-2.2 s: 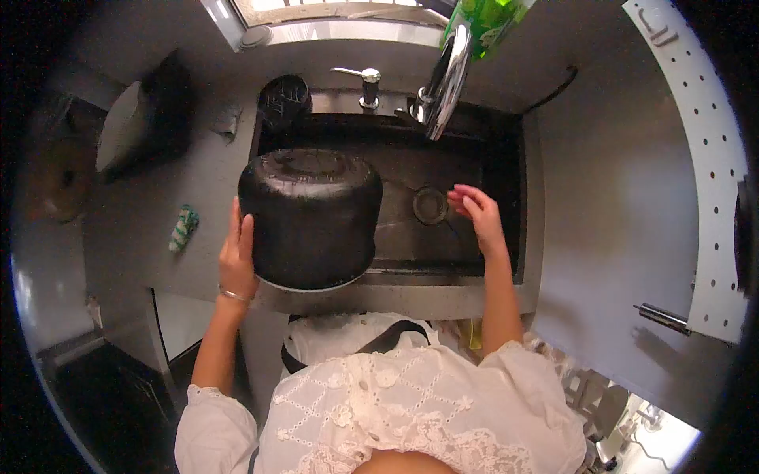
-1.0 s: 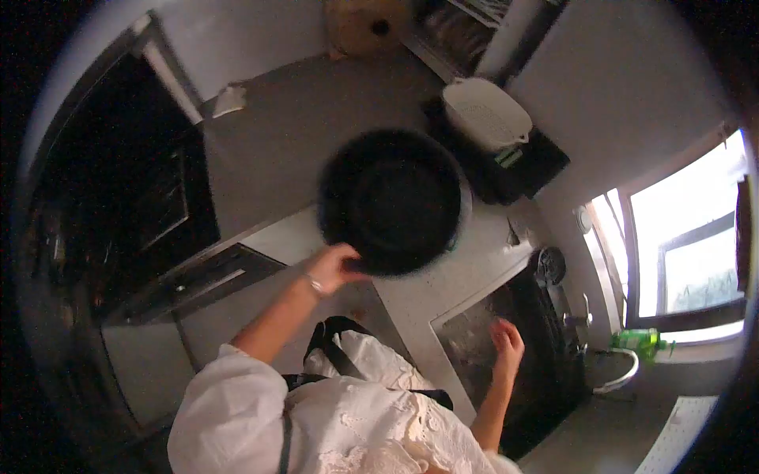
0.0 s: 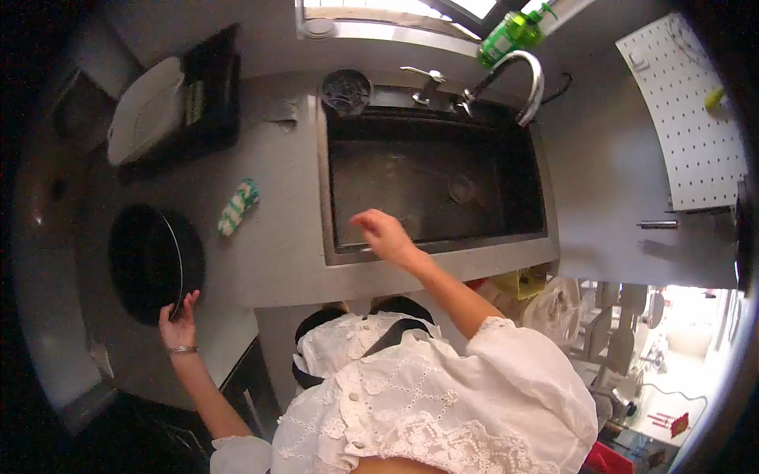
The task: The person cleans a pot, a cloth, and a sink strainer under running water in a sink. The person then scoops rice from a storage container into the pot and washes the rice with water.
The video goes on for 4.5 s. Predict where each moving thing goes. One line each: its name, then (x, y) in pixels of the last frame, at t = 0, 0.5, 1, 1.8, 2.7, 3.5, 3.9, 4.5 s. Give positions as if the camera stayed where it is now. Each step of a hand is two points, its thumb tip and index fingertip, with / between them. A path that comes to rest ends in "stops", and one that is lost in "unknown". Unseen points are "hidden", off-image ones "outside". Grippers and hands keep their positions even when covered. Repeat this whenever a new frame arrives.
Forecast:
black rice cooker pot: (157, 263) (178, 242) stops
round metal sink strainer: (461, 187) (461, 187) (457, 189) (497, 179) (521, 158) (517, 192) (516, 199) (563, 268)
left hand: (168, 303)/(185, 295) (195, 285)/(210, 286) (286, 316)/(281, 305) (272, 268)/(275, 257) (274, 254)/(280, 240) unknown
right hand: (366, 230)/(356, 221) (480, 206)/(476, 202) (450, 196)/(451, 193) (495, 191)/(497, 177) (528, 170)/(523, 162) (516, 207)/(519, 204) (515, 214)/(518, 211) (568, 281)/(564, 279)

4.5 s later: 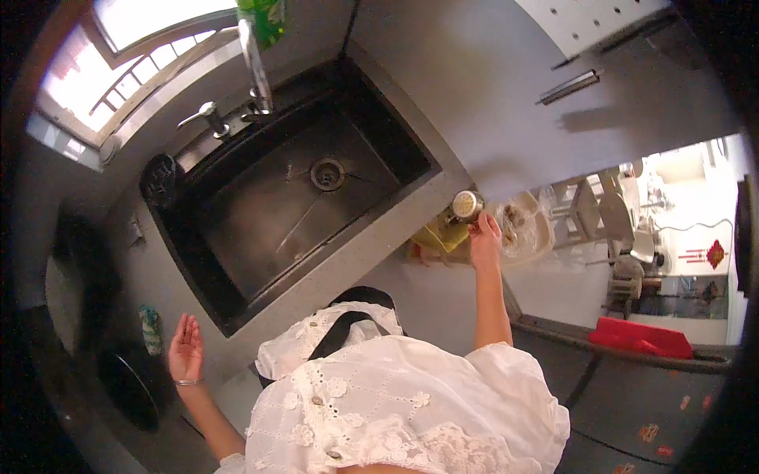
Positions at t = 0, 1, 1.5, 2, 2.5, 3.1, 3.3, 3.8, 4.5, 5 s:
round metal sink strainer: (466, 205) (452, 230) (457, 215) (458, 231) (460, 224) (462, 231) (462, 222) (364, 197) (328, 176) (315, 178)
left hand: (179, 328)/(184, 314) (179, 328)/(184, 314) (181, 332)/(185, 317) (181, 332)/(186, 317) (179, 326)/(185, 311) (184, 322)/(189, 308) (187, 313)/(193, 301) (185, 328)/(189, 315) (202, 383)/(203, 371) (198, 383)/(199, 370)
right hand: (483, 213)/(478, 214) (454, 222)/(456, 225) (462, 214)/(461, 223) (464, 224)/(466, 230) (464, 218)/(463, 224) (470, 229)/(469, 230) (479, 226)/(477, 227) (386, 214)/(378, 209) (343, 188)/(336, 184) (338, 182)/(338, 180)

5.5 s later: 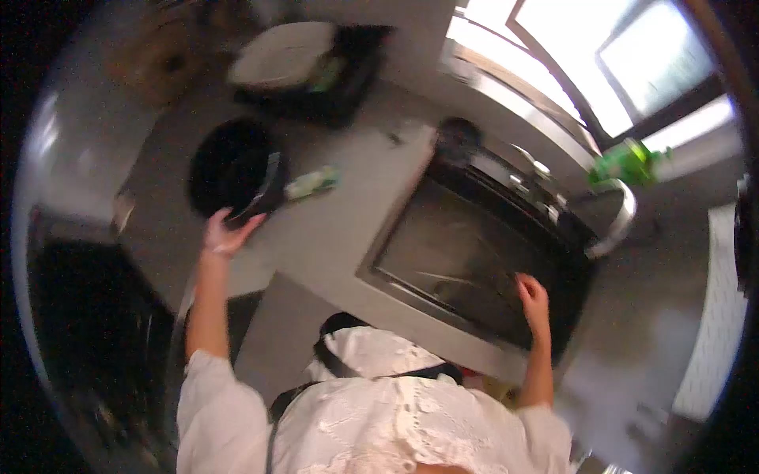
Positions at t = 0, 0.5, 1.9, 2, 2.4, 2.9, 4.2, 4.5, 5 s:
black rice cooker pot: (237, 173) (268, 198) (499, 267) (489, 257) (489, 261) (433, 258) (247, 438) (231, 427) (224, 417)
grey cabinet door: hidden hidden hidden hidden hidden (259, 321) (285, 246) (272, 262) (230, 293)
left hand: (229, 208)/(251, 210) (244, 256)/(252, 244) (462, 280)/(459, 240) (450, 272)/(465, 232) (446, 265)/(496, 263) (381, 292)/(358, 243) (271, 458)/(279, 447) (252, 448)/(259, 438) (240, 443)/(247, 433)
right hand: (521, 287)/(520, 281) (542, 230)/(549, 215) (551, 228)/(549, 228) (552, 222)/(548, 217) (518, 245)/(510, 241) (488, 276)/(491, 271) (337, 270)/(337, 263) (303, 290)/(306, 285) (218, 329)/(215, 325)

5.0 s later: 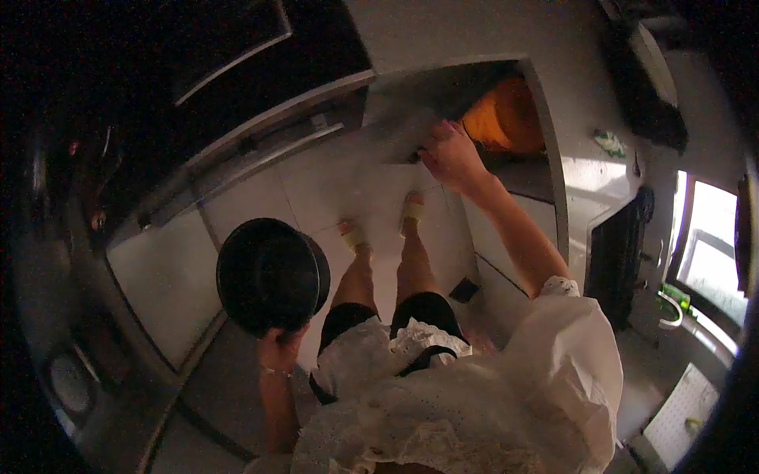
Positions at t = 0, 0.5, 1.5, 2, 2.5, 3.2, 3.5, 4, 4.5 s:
black rice cooker pot: (273, 277) (303, 267) (319, 266) (333, 238) (336, 236) (330, 230) (318, 229) (314, 232) (341, 225)
grey cabinet door: (425, 118) (409, 96) stops
round orange lid: (519, 115) (519, 115) (519, 115) (510, 107) (502, 114) (506, 127) (511, 143) outside outside
orange rice bucket: (484, 122) (484, 122) (484, 122) (484, 122) (464, 128) (464, 135) (491, 139) stops
left hand: (278, 330)/(283, 311) (304, 319)/(310, 307) (317, 312)/(319, 303) (342, 273)/(338, 274) (340, 269)/(340, 272) (326, 272)/(334, 272) (312, 277)/(327, 274) (304, 279)/(323, 278) (334, 267)/(346, 265)
right hand: (430, 155)/(423, 144) (455, 158)/(449, 150) (438, 225)/(436, 223) (501, 131)/(495, 126) (496, 144)/(486, 143) (500, 151)/(497, 149) (518, 192)/(508, 190) (494, 31)/(484, 28) (475, 161)/(468, 158)

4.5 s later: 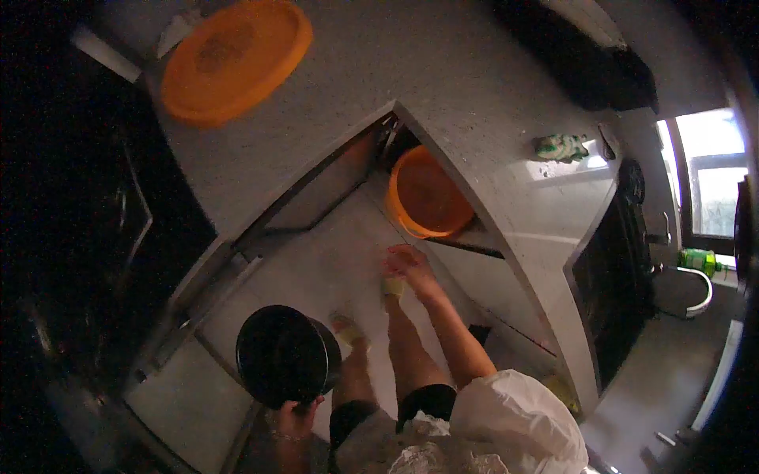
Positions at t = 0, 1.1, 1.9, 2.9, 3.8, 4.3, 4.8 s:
black rice cooker pot: (288, 358) (311, 290) (341, 269) (365, 249) (343, 249) (356, 239) (369, 247)
clear plastic measuring cup: hidden hidden (420, 185) (387, 231) (415, 201) (426, 191) (385, 243)
left hand: (292, 400)/(307, 392) (314, 326)/(320, 330) (340, 303)/(345, 303) (352, 284)/(344, 272) (345, 280)/(338, 276) (346, 268)/(346, 266) (356, 284)/(350, 270)
right hand: (394, 255)/(388, 251) (421, 196)/(425, 193) (427, 194)/(428, 188) (387, 247)/(403, 221) (418, 191)/(425, 185) (424, 209)/(428, 198) (387, 267)/(385, 247)

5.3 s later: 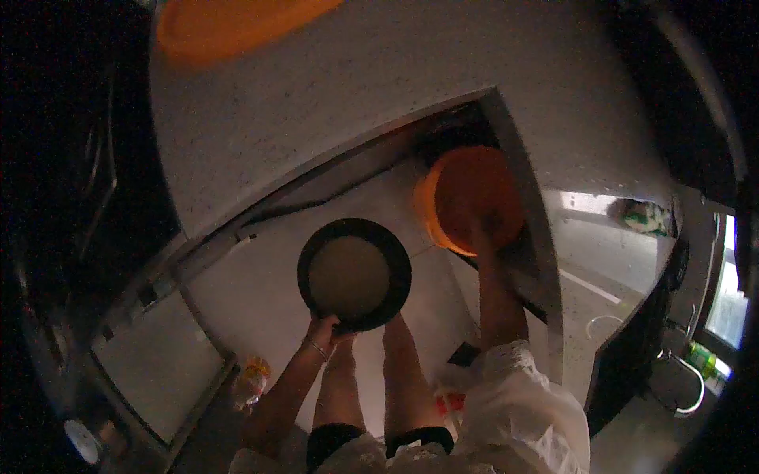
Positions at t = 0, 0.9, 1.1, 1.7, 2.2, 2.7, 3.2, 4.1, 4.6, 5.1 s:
black rice cooker pot: (353, 275) (319, 303) (320, 302) (319, 304) (302, 336) (252, 388) (238, 392) (253, 395) (219, 401) (214, 397)
grey cabinet door: (338, 178) (338, 178) (338, 178) (338, 178) (338, 178) (319, 191) (430, 225) (461, 268) (301, 275) (259, 245)
round orange lid: (237, 21) (237, 21) (237, 21) (237, 21) (237, 21) (237, 21) (237, 21) (237, 21) (237, 21) outside
orange rice bucket: (472, 199) (469, 200) (471, 198) (474, 187) (491, 175) stops
left hand: (336, 316)/(332, 299) (309, 345)/(308, 326) (310, 347)/(312, 329) (311, 348)/(314, 335) (301, 383)/(303, 360) (259, 432)/(264, 413) (244, 434)/(250, 415) (260, 440)/(272, 425) (229, 442)/(240, 425) (224, 439)/(244, 428)
right hand: (476, 211)/(492, 202) (472, 222)/(480, 217) (461, 227)/(464, 226) (465, 214)/(458, 210) (447, 217)/(441, 210) (265, 246)/(261, 231) (407, 335)/(413, 322) (479, 378)/(515, 346) (298, 363)/(309, 325) (194, 79)/(182, 44)

